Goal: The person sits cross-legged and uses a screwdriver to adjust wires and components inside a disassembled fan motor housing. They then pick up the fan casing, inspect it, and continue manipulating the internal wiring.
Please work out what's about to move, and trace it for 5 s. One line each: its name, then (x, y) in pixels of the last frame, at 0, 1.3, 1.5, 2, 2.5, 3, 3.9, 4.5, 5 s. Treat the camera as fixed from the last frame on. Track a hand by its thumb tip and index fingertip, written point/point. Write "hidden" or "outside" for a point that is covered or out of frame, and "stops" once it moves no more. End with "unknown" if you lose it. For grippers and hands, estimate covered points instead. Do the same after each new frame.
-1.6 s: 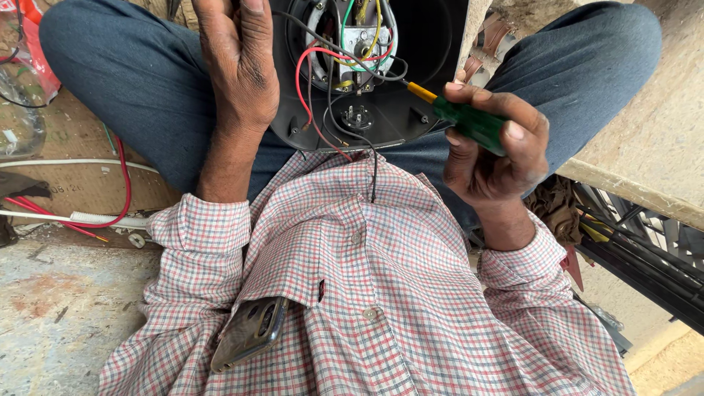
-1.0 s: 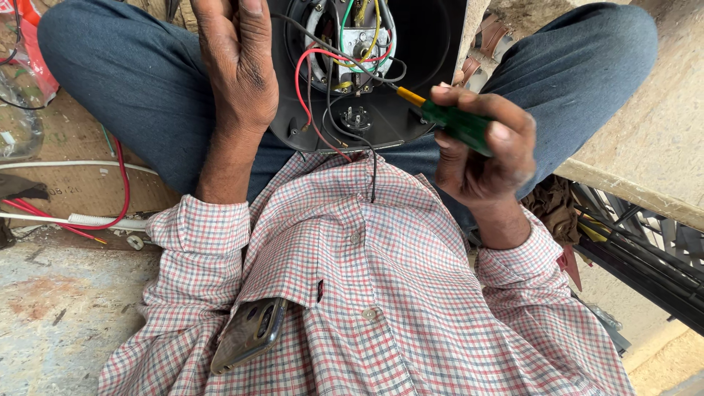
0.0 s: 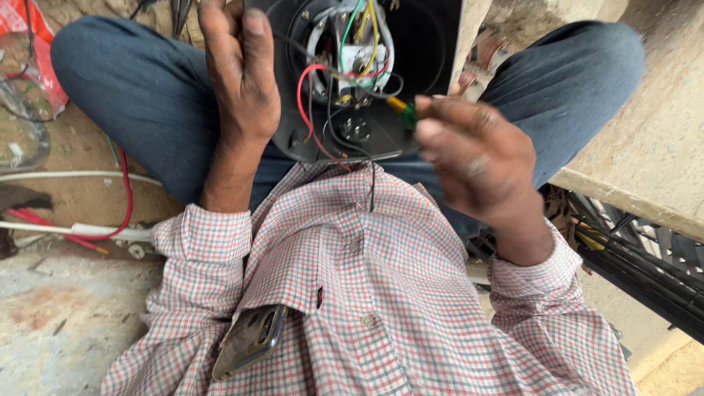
green-handled screwdriver: (407, 111) (409, 118) (416, 108) (416, 106) (439, 113) (420, 96) (416, 100) (433, 93) (454, 148)
black motor housing with wires: (361, 64) (349, 58) (348, 53) (351, 55) (353, 55) (356, 49) (353, 49) (364, 47) (357, 46)
right hand: (418, 153)/(432, 117) (407, 134)/(420, 94) (416, 127)/(436, 89) (426, 123)/(441, 80) (423, 108)/(450, 70) (417, 136)/(427, 98) (431, 136)/(439, 104) (446, 130)/(439, 116) (426, 148)/(444, 133)

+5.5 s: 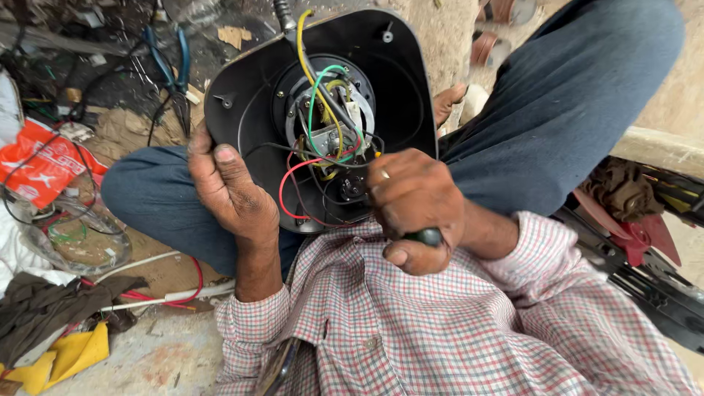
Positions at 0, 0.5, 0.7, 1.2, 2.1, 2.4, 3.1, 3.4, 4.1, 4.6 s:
green-handled screwdriver: (420, 231) (450, 213) (547, 230) (494, 141) (509, 130) (416, 164) (385, 147) (529, 253) (264, 196) (261, 198)
black motor housing with wires: (322, 119) (326, 130) (336, 131) (351, 148) (347, 145) (350, 143) (332, 160) (330, 187) (273, 197) (274, 196)
left hand: (222, 151)/(210, 119) (232, 152)/(215, 121) (246, 161)/(201, 125) (336, 174)/(314, 146) (335, 168)/(312, 150) (335, 162)/(314, 143) (305, 168)/(279, 139) (212, 176)/(195, 152) (195, 177)/(184, 159) (196, 173)/(185, 156)
right hand: (391, 255)/(407, 231) (443, 224)/(430, 222) (637, 308)/(531, 257) (477, 172)/(452, 159) (500, 168)/(474, 156) (387, 194)/(422, 173) (379, 135)/(364, 107) (696, 346)/(545, 243) (313, 200)/(286, 191) (322, 211)/(289, 196)

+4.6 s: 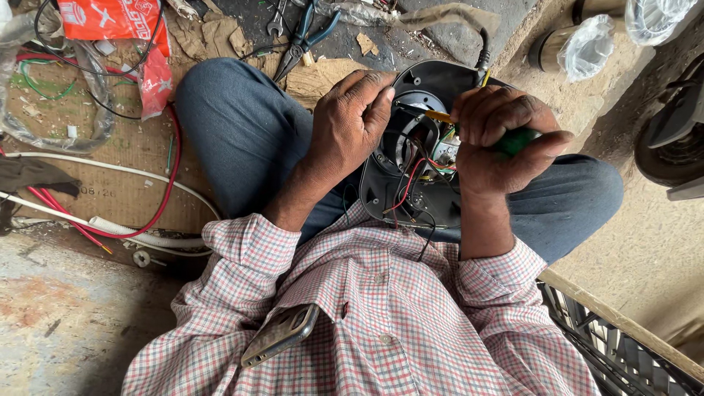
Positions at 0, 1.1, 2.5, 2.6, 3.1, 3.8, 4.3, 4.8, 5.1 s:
green-handled screwdriver: (484, 130) (440, 117) (443, 196) (443, 194) (443, 196) (416, 175) (651, 196) (538, 83) (446, 42)
black motor housing with wires: (427, 145) (438, 151) (435, 141) (436, 141) (437, 141) (438, 134) (453, 162) (484, 169) (484, 169)
left hand: (390, 91)/(391, 76) (384, 98)/(385, 77) (387, 95)/(387, 74) (387, 95)/(388, 74) (388, 95)/(390, 75) (384, 83)/(388, 63) (483, 164)/(478, 124) (401, 251)/(408, 223) (355, 217)/(363, 175)
right hand: (573, 148)/(490, 143) (519, 133)/(467, 149) (478, 219)/(441, 219) (480, 215)/(441, 217) (469, 220)/(441, 219) (452, 192)/(429, 201) outside/(694, 193) (653, 119)/(619, 101) (548, 46)/(518, 47)

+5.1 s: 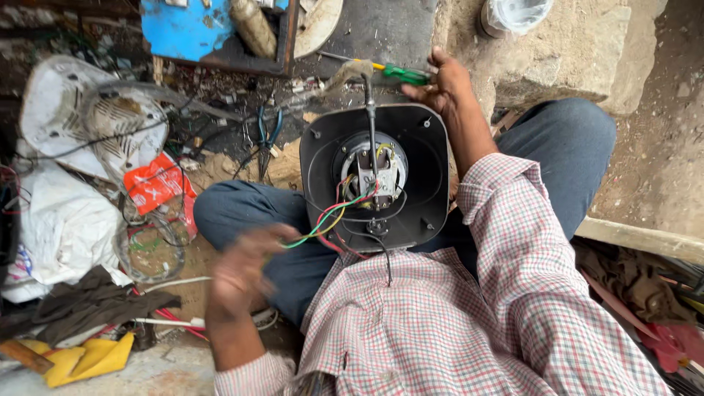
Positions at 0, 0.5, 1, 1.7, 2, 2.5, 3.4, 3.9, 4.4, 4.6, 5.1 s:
black motor housing with wires: (374, 178) (374, 177) (382, 162) (399, 160) stops
left hand: (276, 270)/(279, 235) (312, 206)/(303, 177) (170, 247)/(163, 244) (218, 269)/(199, 257) (212, 262)/(192, 257) (333, 218)/(320, 186) (343, 204)/(345, 197) (243, 165)/(249, 156) (250, 160)/(261, 150) (248, 162)/(263, 150) (395, 198)/(376, 159)
right hand: (437, 38)/(424, 51) (428, 172)/(431, 172) (425, 163)/(427, 149) (484, 133)/(490, 111) (477, 156)/(479, 147) (389, 221)/(393, 208) (574, 187)/(603, 178) (387, 190)/(379, 165) (398, 202)/(386, 165) (389, 189)/(383, 162) (402, 190)/(397, 165)

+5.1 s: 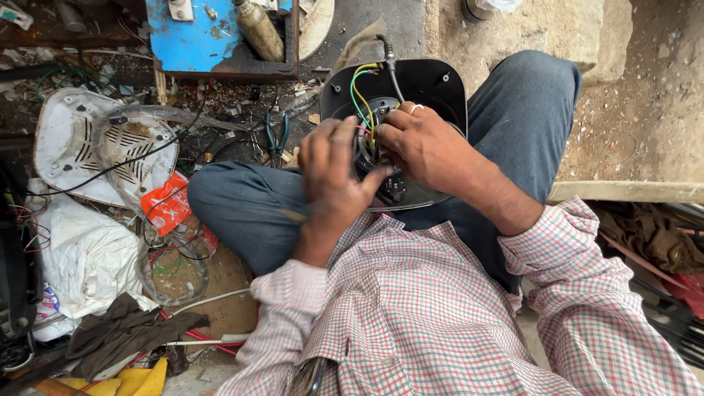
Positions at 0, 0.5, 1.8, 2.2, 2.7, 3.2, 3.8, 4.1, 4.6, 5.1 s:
black motor housing with wires: (393, 132) (393, 132) (393, 132) (393, 132) (393, 132) (379, 135) (365, 137) (359, 147) (352, 141) (352, 141)
white vented plastic cover: (107, 147) (107, 147) (107, 147) (107, 147) (107, 147) (107, 147) (107, 147) (107, 147) (107, 147) (63, 186)
left hand: (379, 167)/(349, 129) (296, 147)/(301, 146) (150, 164)/(149, 149) (352, 187)/(349, 165) (368, 171)/(367, 150) (374, 178)/(375, 153) (379, 200)/(377, 164) (369, 194)/(372, 166) (54, 216)/(35, 223) (27, 211)/(5, 211)
right hand: (386, 159)/(375, 134) (407, 144)/(401, 126) (512, 27)/(531, 10) (398, 134)/(391, 117) (399, 128)/(396, 115) (381, 118)/(375, 102) (367, 118)/(368, 106) (361, 122)/(354, 107) (500, 100)/(508, 93) (511, 109)/(513, 103)

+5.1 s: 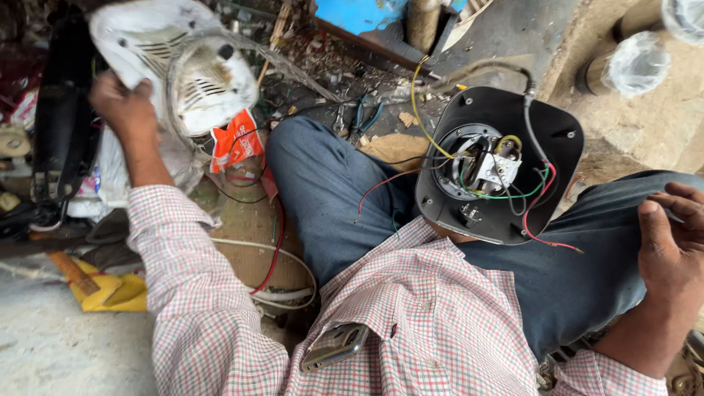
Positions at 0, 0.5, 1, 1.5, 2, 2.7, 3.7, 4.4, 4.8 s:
white vented plastic cover: (176, 68) (93, 198) (264, 192) (443, 186) (574, 192) (618, 240) (507, 79) (401, 69) (399, 57)
dark brown rag: (110, 236) (110, 236) (110, 236) (110, 236) (110, 236) (110, 236) (124, 239) (281, 154) (298, 147)
left hand: (148, 78)/(134, 68) (38, 213)/(13, 203) (210, 161)/(207, 158) (448, 280)/(444, 284) (564, 234)/(542, 149) (512, 276)/(492, 181) (130, 266)/(106, 262) (330, 141)/(312, 111) (367, 124)/(357, 80)
right hand: (648, 208)/(653, 204) (630, 200)/(627, 193) (596, 213)/(609, 209) (603, 227)/(550, 174) (703, 269)/outside (520, 152)/(545, 112) (388, 175)/(391, 134) (356, 149)/(351, 120) (366, 145)/(359, 120)

